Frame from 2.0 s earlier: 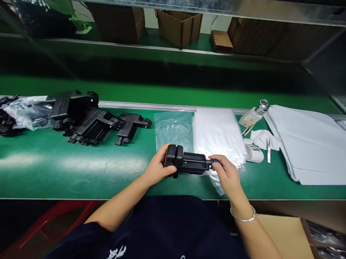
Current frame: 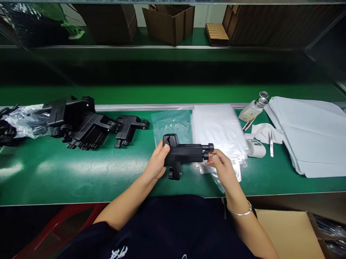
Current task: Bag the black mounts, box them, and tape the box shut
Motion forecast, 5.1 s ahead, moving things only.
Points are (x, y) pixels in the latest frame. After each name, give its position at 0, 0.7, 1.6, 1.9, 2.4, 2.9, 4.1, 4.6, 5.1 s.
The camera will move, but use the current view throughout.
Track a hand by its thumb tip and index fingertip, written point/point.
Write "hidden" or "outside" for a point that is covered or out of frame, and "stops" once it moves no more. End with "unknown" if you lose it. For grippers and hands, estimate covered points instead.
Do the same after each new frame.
black clamp mount: (183, 154) (187, 152) (186, 150) (185, 150) (177, 140) (174, 140) (193, 163) (200, 163) (195, 163)
left hand: (169, 143)/(174, 139) (171, 140)/(176, 139) (173, 138)/(179, 137) (171, 138)/(177, 136) (164, 131)/(173, 136) (164, 131)/(177, 136) (189, 151)/(194, 135) (182, 175)/(181, 138) (177, 151)/(186, 161)
right hand: (212, 154)/(206, 152) (207, 152)/(207, 157) (211, 149)/(209, 147) (211, 150)/(208, 147) (187, 165)/(185, 159) (175, 169)/(176, 166) (209, 151)/(195, 149) (213, 176)/(222, 148) (216, 161)/(210, 162)

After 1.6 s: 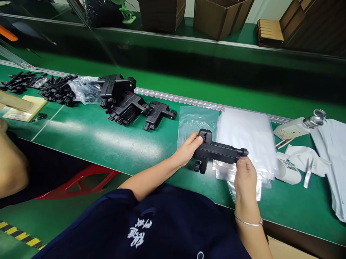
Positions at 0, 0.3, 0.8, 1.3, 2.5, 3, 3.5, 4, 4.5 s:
black clamp mount: (215, 152) (215, 152) (203, 139) (203, 138) (222, 167) (233, 170) (223, 168) (205, 161) (187, 143)
left hand: (204, 136)/(207, 136) (202, 136)/(205, 135) (191, 127)/(199, 133) (192, 126)/(203, 135) (218, 153)/(226, 139) (207, 175)/(213, 138) (202, 150)/(208, 162) (202, 140)/(210, 147) (185, 129)/(184, 124)
right hand: (238, 158)/(234, 155) (238, 159)/(234, 155) (211, 166)/(207, 159) (198, 166)/(198, 164) (236, 160)/(219, 153) (238, 187)/(253, 161) (248, 173)/(235, 171) (208, 176)/(220, 167) (315, 182)/(313, 176)

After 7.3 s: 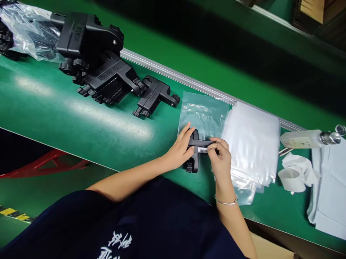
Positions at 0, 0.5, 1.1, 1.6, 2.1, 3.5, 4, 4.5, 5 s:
black clamp mount: (197, 147) (196, 147) (196, 147) (201, 148) (205, 149) (249, 204) (262, 201) (259, 204) (225, 170)
clear plastic bag: (203, 119) (203, 119) (203, 119) (203, 119) (203, 119) (208, 109) (204, 130) (207, 111) (209, 126)
left hand: (192, 147)/(197, 128) (191, 147)/(196, 128) (191, 147)/(196, 127) (192, 156)/(199, 149) (196, 164)/(206, 153) (207, 130)/(208, 129) (198, 165)/(209, 151) (210, 132)/(211, 129) (206, 149)/(218, 146)
right hand: (209, 147)/(207, 151) (208, 147)/(207, 151) (208, 147)/(207, 151) (214, 151)/(216, 138) (212, 154)/(214, 139) (244, 208)/(240, 189) (255, 206)/(252, 189) (255, 209)/(248, 189) (222, 172)/(215, 164)

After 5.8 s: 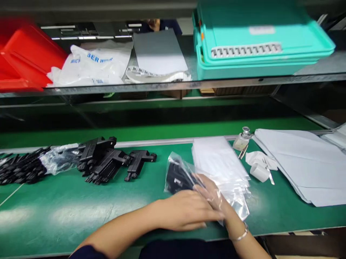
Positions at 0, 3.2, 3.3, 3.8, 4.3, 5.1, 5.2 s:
black clamp mount: (138, 162) (155, 162) (163, 167) (180, 187) (182, 192) (192, 192) (194, 192)
left hand: (204, 221)/(220, 211) (150, 168)/(147, 160) (158, 172)/(159, 164) (174, 181)/(179, 173) (171, 183)/(175, 178) (173, 202)/(178, 181) (176, 205)/(179, 182)

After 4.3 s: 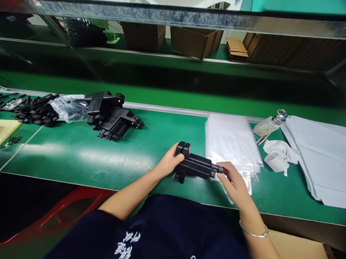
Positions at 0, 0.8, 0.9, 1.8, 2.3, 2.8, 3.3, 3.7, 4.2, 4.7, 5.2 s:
black clamp mount: (194, 165) (205, 167) (206, 167) (196, 167) (195, 165) (190, 162) (190, 162) (190, 164) (194, 160) (196, 157) (198, 157)
left hand: (185, 155)/(186, 149) (186, 174)/(191, 153) (190, 178)/(193, 155) (185, 167)/(186, 149) (185, 156)/(185, 147) (183, 147)/(183, 146) (181, 149)/(182, 146) (179, 151)/(180, 146) (181, 143)/(184, 147) (181, 145)/(186, 144) (184, 146)/(188, 143)
right hand: (218, 170)/(216, 164) (219, 178)/(222, 165) (218, 177)/(221, 164) (224, 174)/(218, 176) (220, 170)/(217, 165) (224, 164)/(216, 160) (214, 166)/(210, 165) (219, 165)/(215, 159) (212, 165)/(211, 166) (216, 159)/(214, 160) (217, 157)/(214, 156)

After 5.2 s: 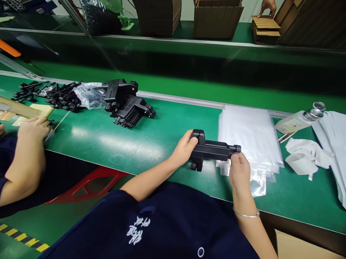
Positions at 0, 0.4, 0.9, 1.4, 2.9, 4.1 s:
black clamp mount: (210, 150) (204, 147) (201, 142) (223, 162) (222, 165) (206, 150)
curled white label strip: (301, 164) (301, 164) (301, 164) (301, 164) (301, 164) (297, 156)
left hand: (197, 138)/(200, 135) (188, 127)/(195, 135) (188, 124)/(197, 133) (215, 163)/(220, 132) (201, 154)/(206, 160) (204, 141)/(201, 134)
right hand: (231, 153)/(227, 151) (226, 155)/(222, 150) (204, 165)/(208, 154) (229, 163)/(220, 150) (246, 164)/(236, 162) (299, 169)/(300, 160)

